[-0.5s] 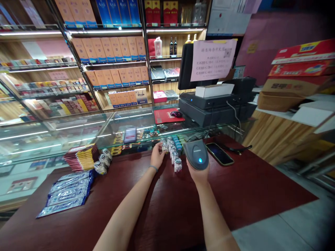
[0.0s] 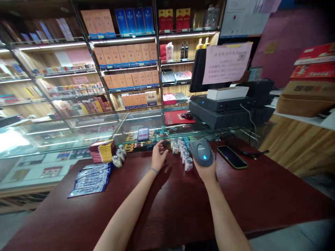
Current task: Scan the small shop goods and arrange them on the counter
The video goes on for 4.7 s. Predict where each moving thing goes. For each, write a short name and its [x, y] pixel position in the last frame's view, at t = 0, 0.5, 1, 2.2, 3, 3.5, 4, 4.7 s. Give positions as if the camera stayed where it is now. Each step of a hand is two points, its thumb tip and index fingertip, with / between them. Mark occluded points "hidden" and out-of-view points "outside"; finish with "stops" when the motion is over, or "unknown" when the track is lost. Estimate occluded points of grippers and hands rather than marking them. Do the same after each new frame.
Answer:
gray handheld barcode scanner: [202, 152] [185, 156] [165, 169] [154, 186] [156, 184] [181, 171] [205, 154] [211, 153]
small clear wrapped jar: [117, 161] [117, 161] [118, 160] [129, 167] [123, 166] [132, 164] [166, 153] [177, 151]
left hand: [167, 151]/[162, 142] [118, 160]/[111, 155] [122, 165]/[113, 155] [124, 168]/[127, 159] [118, 163]/[120, 160] [132, 164]/[128, 158] [168, 155]/[163, 147] [179, 156]/[176, 148]
right hand: [191, 158]/[202, 149] [176, 163]/[182, 156] [162, 175]/[163, 167] [161, 190]/[153, 179] [162, 186]/[155, 178] [176, 173]/[176, 160] [193, 158]/[202, 151] [197, 156]/[206, 152]

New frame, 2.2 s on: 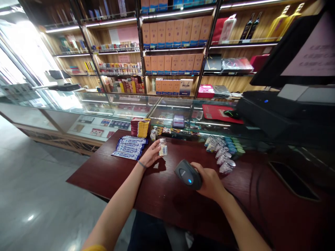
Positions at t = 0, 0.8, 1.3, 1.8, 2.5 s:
gray handheld barcode scanner: [188, 174] [192, 173] [223, 171] [264, 164] [272, 165]
small clear wrapped jar: [163, 148] [158, 145] [166, 146] [203, 146] [215, 148]
left hand: [161, 147]/[162, 140] [155, 141]/[156, 139] [169, 147]/[164, 140] [208, 149]/[202, 140] [217, 155]/[216, 145]
right hand: [195, 180]/[189, 167] [198, 178]/[193, 167] [214, 171]/[220, 158] [242, 163]/[258, 159] [249, 162]/[263, 162]

